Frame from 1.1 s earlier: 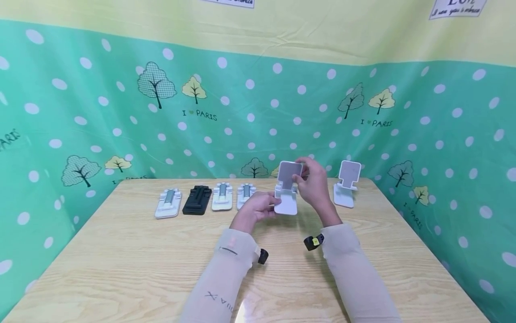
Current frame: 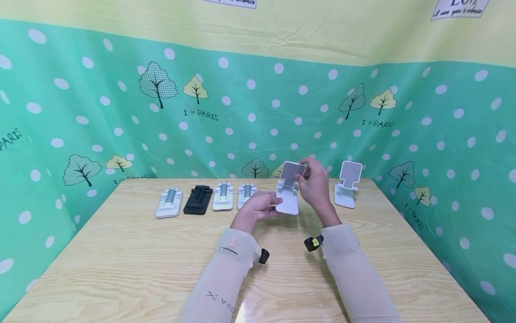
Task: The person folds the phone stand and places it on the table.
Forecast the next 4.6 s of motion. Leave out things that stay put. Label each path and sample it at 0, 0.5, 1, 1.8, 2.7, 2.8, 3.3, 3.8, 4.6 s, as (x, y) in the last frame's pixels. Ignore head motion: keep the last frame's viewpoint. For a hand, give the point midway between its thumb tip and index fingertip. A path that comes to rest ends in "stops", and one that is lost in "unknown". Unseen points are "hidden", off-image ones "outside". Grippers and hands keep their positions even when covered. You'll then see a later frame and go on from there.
white folding phone stand: (289, 188) (288, 189) (286, 189) (281, 191) (278, 190) stops
left hand: (281, 200) (280, 199) (279, 198) (271, 192) (268, 190) stops
right hand: (297, 170) (297, 170) (295, 170) (287, 179) (284, 191) (284, 192) (282, 196) (280, 198) (280, 200)

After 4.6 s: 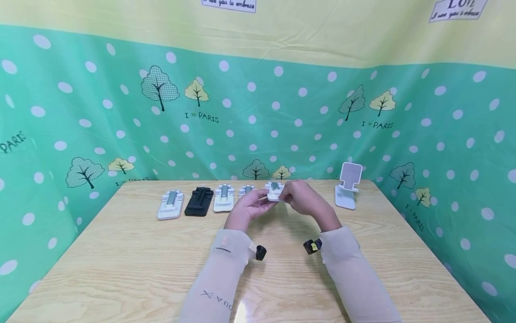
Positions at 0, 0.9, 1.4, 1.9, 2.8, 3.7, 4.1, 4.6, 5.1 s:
white folding phone stand: (347, 186) (347, 186) (347, 186) (343, 184) (341, 184) (324, 179) (313, 175) (296, 174) (286, 178)
left hand: (267, 193) (265, 198) (264, 196) (264, 195) (260, 196) (260, 185) (268, 185) (280, 193) (284, 196)
right hand: (281, 201) (303, 185) (336, 166) (358, 174) (356, 174) (336, 166) (326, 162) (309, 161) (297, 162)

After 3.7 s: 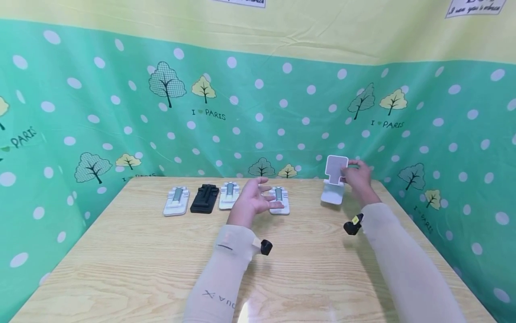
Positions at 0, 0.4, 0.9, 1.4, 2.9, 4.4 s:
white folding phone stand: (335, 180) (324, 177) (308, 177) (297, 180) (296, 183) (293, 183)
left hand: (266, 183) (274, 184) (286, 192) (291, 195) (289, 198) (289, 199)
right hand: (344, 166) (334, 161) (317, 160) (304, 162) (297, 161) (297, 164)

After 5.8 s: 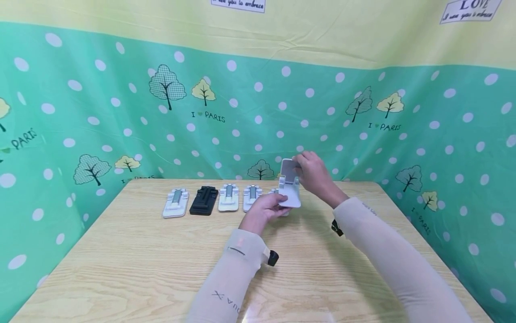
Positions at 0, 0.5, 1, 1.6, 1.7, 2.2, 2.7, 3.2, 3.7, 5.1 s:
left hand: (284, 198) (284, 197) (283, 197) (282, 198) (281, 197) (279, 195) (279, 194) (277, 194) (277, 192) (273, 189)
right hand: (293, 166) (293, 168) (293, 170) (292, 173) (293, 173) (296, 172) (295, 173) (293, 174) (292, 178) (287, 188)

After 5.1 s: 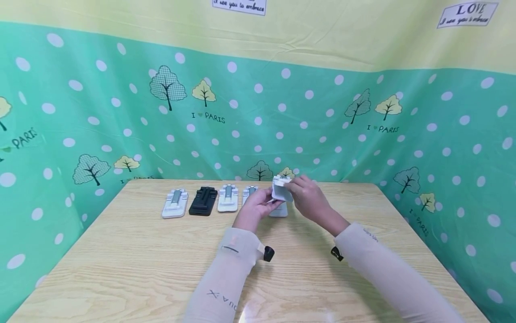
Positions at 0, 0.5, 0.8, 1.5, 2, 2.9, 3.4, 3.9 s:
white folding phone stand: (282, 188) (280, 188) (280, 187) (280, 187) (280, 187) (290, 195) (296, 200) hidden
left hand: (273, 190) (272, 189) (272, 189) (270, 189) (271, 190) (282, 197) (291, 202) unknown
right hand: (286, 189) (285, 194) (282, 196) (282, 199) (283, 202) (290, 208) (300, 209) unknown

